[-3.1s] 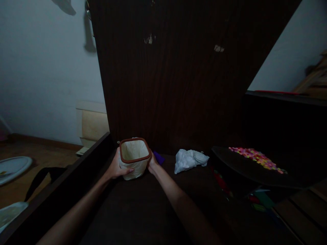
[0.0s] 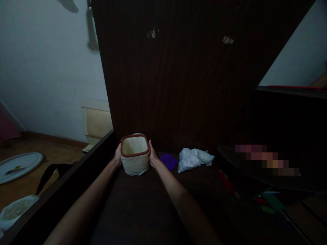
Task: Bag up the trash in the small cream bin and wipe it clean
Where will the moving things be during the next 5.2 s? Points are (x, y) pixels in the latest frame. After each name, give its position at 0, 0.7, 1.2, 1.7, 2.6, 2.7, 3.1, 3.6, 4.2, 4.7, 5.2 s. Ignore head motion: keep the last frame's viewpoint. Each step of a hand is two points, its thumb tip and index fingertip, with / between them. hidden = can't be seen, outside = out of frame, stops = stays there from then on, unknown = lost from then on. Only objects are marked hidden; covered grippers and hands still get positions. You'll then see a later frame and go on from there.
left hand: (125, 139)/(130, 142) (115, 143)/(114, 140) (138, 159)/(133, 147) (141, 166)/(136, 154) (159, 208)/(164, 187) stops
right hand: (149, 139)/(139, 144) (164, 152)/(158, 152) (178, 183)/(170, 182) (191, 192)/(186, 184) (175, 207)/(171, 189) stops

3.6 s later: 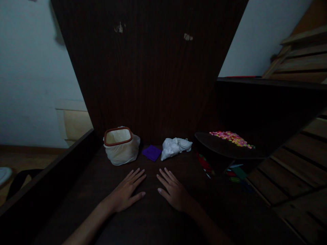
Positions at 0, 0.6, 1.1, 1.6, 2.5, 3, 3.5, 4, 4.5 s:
small cream bin: (120, 146) (120, 146) (120, 146) (120, 146) (120, 146) (120, 146) (117, 147) (120, 149) (138, 182)
brown bin rim ring: (118, 137) (118, 137) (118, 137) (118, 137) (118, 137) (118, 137) (116, 137) (120, 140) (138, 173)
empty white plastic liner bag: (122, 149) (122, 149) (122, 149) (122, 149) (122, 149) (122, 149) (117, 151) (119, 155) (139, 186)

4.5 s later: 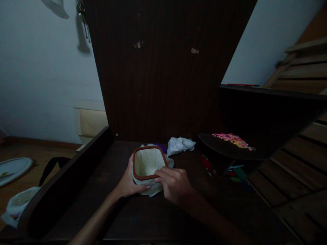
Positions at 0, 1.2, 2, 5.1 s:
small cream bin: (149, 170) (158, 176) (155, 174) (154, 174)
brown bin rim ring: (150, 163) (166, 145) (192, 172) (186, 176)
empty white plastic liner bag: (150, 174) (158, 176) (155, 174) (180, 134)
left hand: (150, 186)/(138, 151) (158, 193)/(146, 156) (153, 194)/(139, 155) (173, 141)/(189, 125)
right hand: (158, 177)/(155, 180) (174, 149)/(170, 149) (196, 186)/(194, 185) unknown

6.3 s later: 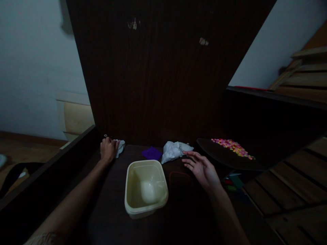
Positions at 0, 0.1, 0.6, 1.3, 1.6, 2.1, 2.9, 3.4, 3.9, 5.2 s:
empty white plastic liner bag: (118, 146) (119, 147) (122, 146) (125, 153) (122, 151) stops
left hand: (118, 142)/(117, 145) (118, 143)/(118, 145) (117, 153)/(120, 149) (120, 150)/(122, 146) (134, 155)/(139, 153) unknown
right hand: (196, 154)/(189, 154) (195, 154)/(189, 154) (185, 154)/(184, 155) (175, 150)/(176, 145) (174, 150)/(175, 145) (177, 148)/(178, 143) (176, 142)/(173, 138) (175, 137)/(174, 137) (178, 141)/(178, 138) (184, 137)/(185, 140)

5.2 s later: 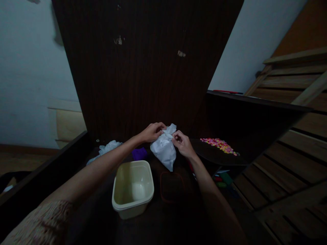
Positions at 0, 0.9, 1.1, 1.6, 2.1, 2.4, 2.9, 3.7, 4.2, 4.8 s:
white plastic bag with trash: (165, 148) (149, 147) (143, 152) (135, 160) (134, 162) (129, 162) (129, 166) (131, 169) (137, 158) (133, 162)
left hand: (164, 133)/(166, 130) (141, 127)/(149, 123) (137, 128)/(138, 132) (124, 135)/(131, 131) (126, 136)/(128, 138) (129, 139)/(129, 132) (131, 151)/(129, 133) (124, 152)/(125, 138) (132, 161)/(131, 145) (138, 153)/(133, 149)
right hand: (171, 138)/(172, 140) (162, 133)/(162, 137) (151, 131)/(152, 140) (140, 146)/(141, 152) (139, 149)/(142, 151) (135, 150)/(135, 149) (138, 150)/(132, 151) (159, 134)/(159, 133) (148, 117)/(138, 125) (138, 148)/(138, 151)

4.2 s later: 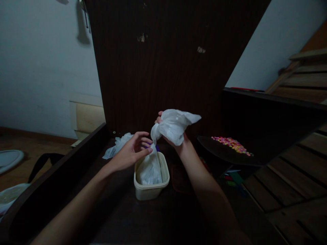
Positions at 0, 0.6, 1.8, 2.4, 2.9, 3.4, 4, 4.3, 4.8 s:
white plastic bag with trash: (157, 147) (151, 151) (155, 144) (151, 140) (149, 141) (148, 142) (147, 143) (142, 162) (149, 193)
left hand: (153, 150)/(151, 136) (156, 144)/(151, 140) (146, 135)/(136, 110) (129, 118)/(118, 103) (144, 122)/(139, 101) (149, 128)/(143, 107) (121, 135)/(119, 135) (109, 171)/(104, 173) (131, 188)/(131, 175)
right hand: (170, 110)/(158, 118) (157, 139)/(155, 142) (174, 122)/(177, 114) (181, 120)/(184, 116) (157, 126)/(152, 122) (150, 137)/(143, 129) (169, 131)/(163, 128) (180, 166)/(182, 172) (174, 221)/(171, 203)

